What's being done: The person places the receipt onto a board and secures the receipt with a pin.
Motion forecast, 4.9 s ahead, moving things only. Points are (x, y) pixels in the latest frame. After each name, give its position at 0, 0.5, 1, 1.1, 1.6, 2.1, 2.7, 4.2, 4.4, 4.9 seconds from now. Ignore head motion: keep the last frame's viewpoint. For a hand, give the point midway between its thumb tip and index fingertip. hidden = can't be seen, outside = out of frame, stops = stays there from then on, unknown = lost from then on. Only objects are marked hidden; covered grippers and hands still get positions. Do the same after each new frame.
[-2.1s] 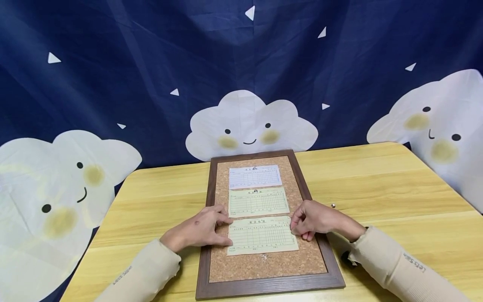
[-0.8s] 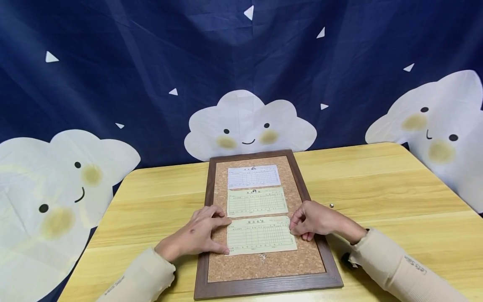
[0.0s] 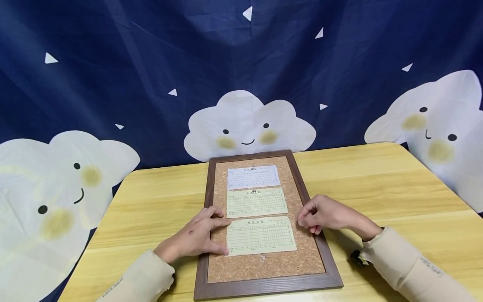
right hand: (300, 227) (308, 221) (316, 218) (317, 217) (324, 214) (331, 211) (336, 208) (332, 209) stops

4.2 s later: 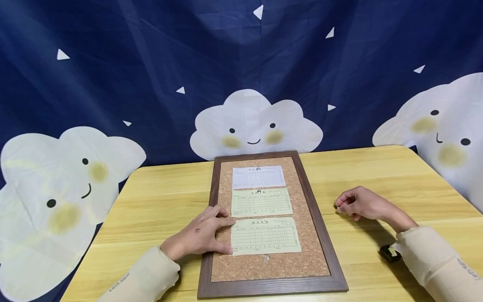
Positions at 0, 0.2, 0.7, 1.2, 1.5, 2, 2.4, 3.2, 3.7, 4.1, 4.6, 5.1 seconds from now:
small metal pushpin: (336, 206) (336, 206) (336, 207) (335, 207) (333, 204) (331, 202) (328, 200) (325, 199) (323, 197) (320, 200) (315, 202) (313, 201)
right hand: (337, 212) (338, 212) (338, 212) (337, 209) (335, 207) (333, 204) (330, 203) (326, 201) (324, 200) (321, 203) (317, 205) (315, 203)

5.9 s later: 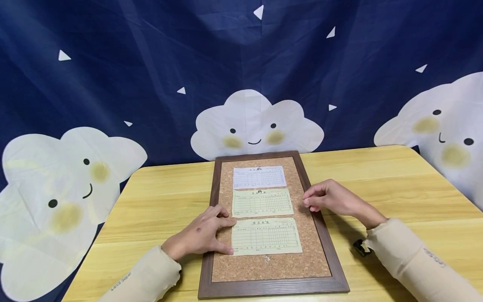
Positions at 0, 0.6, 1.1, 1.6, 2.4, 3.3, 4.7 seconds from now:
small metal pushpin: (303, 200) (295, 201) (288, 201) (284, 201) (277, 203) (268, 212) (262, 219)
right hand: (304, 203) (296, 203) (290, 203) (285, 204) (278, 206) (269, 213) (262, 221)

